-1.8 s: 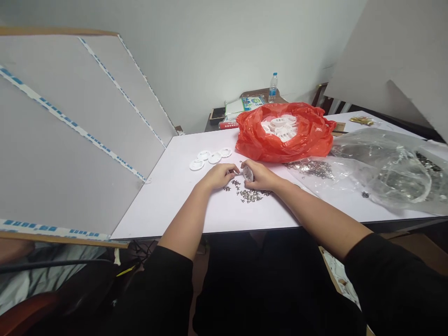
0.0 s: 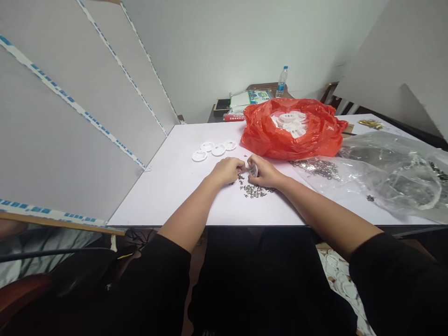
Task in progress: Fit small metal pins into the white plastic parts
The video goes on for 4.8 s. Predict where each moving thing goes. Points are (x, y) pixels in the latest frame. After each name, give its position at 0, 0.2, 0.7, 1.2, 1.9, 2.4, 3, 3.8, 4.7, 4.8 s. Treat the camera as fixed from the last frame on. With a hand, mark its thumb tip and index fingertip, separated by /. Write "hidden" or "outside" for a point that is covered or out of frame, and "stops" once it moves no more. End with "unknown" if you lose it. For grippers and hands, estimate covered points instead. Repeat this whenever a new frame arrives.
round white plastic part: (253, 170) (253, 170) (254, 169) (254, 169) (254, 168) (254, 169) (255, 167) (253, 155) stops
thin metal tool: (246, 168) (246, 169) (248, 168) (247, 167) (247, 167) (247, 169) hidden hidden (239, 151) (239, 152)
left hand: (235, 172)/(242, 175) (236, 173)/(242, 175) (237, 174)/(242, 175) (240, 171)/(244, 175) (239, 172)/(246, 175) (238, 173)/(245, 176) (238, 175)/(243, 178) (253, 161)/(250, 159) (251, 162)/(243, 160) (249, 161)/(243, 159)
right hand: (252, 178)/(251, 168) (252, 177)/(251, 168) (251, 178)/(252, 168) (252, 177)/(252, 166) (251, 178)/(251, 167) (251, 178)/(252, 167) (251, 178)/(253, 166) (259, 149)/(253, 155) (254, 153)/(258, 162) (253, 154)/(257, 162)

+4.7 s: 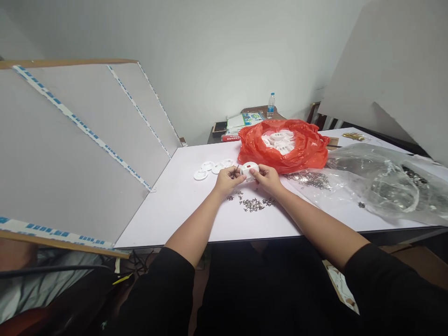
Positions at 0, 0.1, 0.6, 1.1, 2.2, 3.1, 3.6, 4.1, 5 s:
thin metal tool: (237, 169) (237, 169) (231, 166) hidden (244, 190) (241, 182) (234, 176) stops
left hand: (248, 177)/(241, 176) (247, 177)/(241, 175) (235, 172)/(236, 168) (231, 182)/(233, 182) (242, 203)/(244, 199) (240, 191)/(239, 190) (240, 181)/(237, 179) (238, 178)/(237, 177) (238, 177)/(238, 175)
right hand: (250, 170)/(255, 177) (249, 170)/(255, 177) (256, 164)/(256, 171) (252, 170)/(256, 164) (252, 171)/(256, 164) (252, 172)/(254, 165) (250, 181)/(248, 170) (250, 182)/(248, 170) (250, 185)/(246, 172)

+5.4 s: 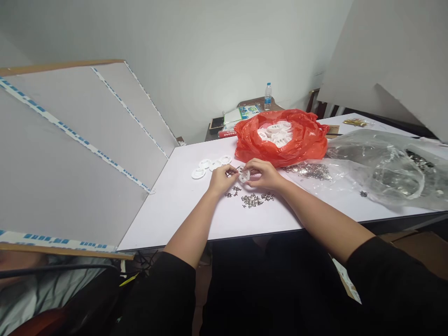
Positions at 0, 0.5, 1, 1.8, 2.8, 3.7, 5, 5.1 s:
thin metal tool: (236, 170) (236, 170) (235, 170) (230, 165) (229, 166) (223, 164) (238, 180) (238, 180)
left hand: (238, 175)/(237, 174) (236, 173)/(237, 172) (237, 175)/(236, 169) (238, 173)/(233, 171) (237, 174)/(232, 173) (239, 176)/(232, 173) (234, 184)/(241, 183) (235, 183)/(241, 183)
right hand: (247, 182)/(244, 172) (248, 180)/(243, 169) (246, 181)/(243, 171) (250, 180)/(247, 164) (243, 181)/(239, 153) (244, 183)/(239, 159) (245, 190)/(240, 170) (245, 190)/(240, 170)

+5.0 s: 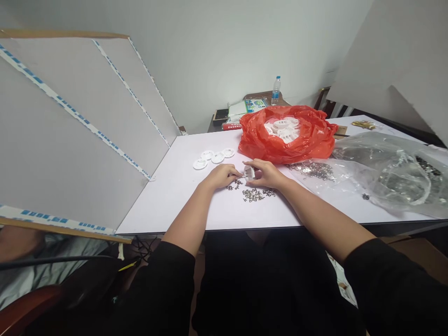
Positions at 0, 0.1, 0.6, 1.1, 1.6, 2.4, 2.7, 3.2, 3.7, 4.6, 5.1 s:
round white plastic part: (249, 173) (249, 172) (249, 173) (250, 174) (251, 173) (253, 164) (249, 163) (247, 170) (249, 165) hidden hidden
thin metal tool: (239, 174) (239, 173) (242, 172) (244, 174) (244, 174) hidden hidden (236, 163) hidden hidden hidden
left hand: (236, 177)/(242, 177) (236, 177)/(242, 177) (236, 177)/(241, 179) (235, 180)/(241, 181) (238, 177)/(243, 179) (243, 172)/(247, 166) (247, 165)/(243, 166) (246, 170)/(237, 174) (241, 162)/(238, 167) (221, 164)/(219, 158) (226, 165)/(222, 164)
right hand: (246, 184)/(243, 164) (246, 184)/(242, 164) (245, 184)/(243, 166) (246, 184)/(244, 167) (247, 183)/(245, 166) (249, 167)/(253, 158) (253, 158)/(251, 172) (248, 167)/(257, 178) (249, 162)/(258, 171) (273, 159)/(262, 151) unknown

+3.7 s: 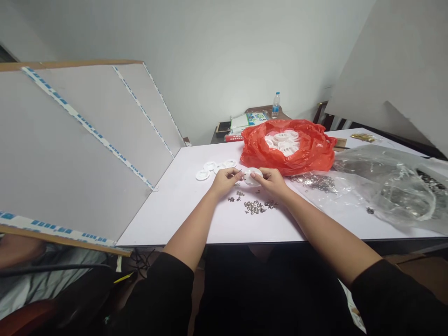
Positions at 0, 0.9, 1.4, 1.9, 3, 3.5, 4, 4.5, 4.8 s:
round white plastic part: (220, 168) (220, 167) (225, 171) (224, 171) (254, 172) (254, 172) (252, 172) stops
thin metal tool: hidden hidden hidden hidden (245, 190) (248, 193) (241, 179) (236, 173) (235, 172)
left hand: (243, 174)/(241, 178) (224, 175)/(222, 169) (229, 176)/(225, 174) (229, 173)/(227, 174) (244, 205)/(247, 199) (245, 204)/(247, 202) (243, 186)/(242, 183) (241, 175)/(239, 175) (239, 174)/(240, 171)
right hand: (251, 174)/(260, 182) (273, 173)/(263, 165) unknown

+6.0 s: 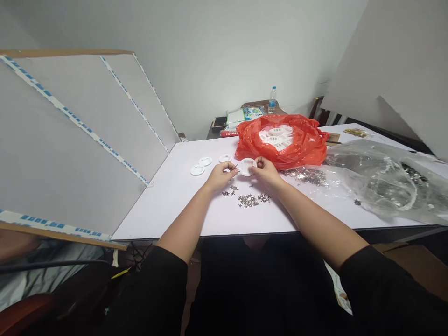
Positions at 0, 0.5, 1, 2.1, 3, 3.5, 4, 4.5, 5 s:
right hand: (249, 168)/(254, 164) (247, 170)/(247, 166) (241, 173)/(240, 168) (238, 176)/(240, 172) (239, 175)/(240, 170) (239, 176)/(239, 171) (241, 172)/(239, 168) stops

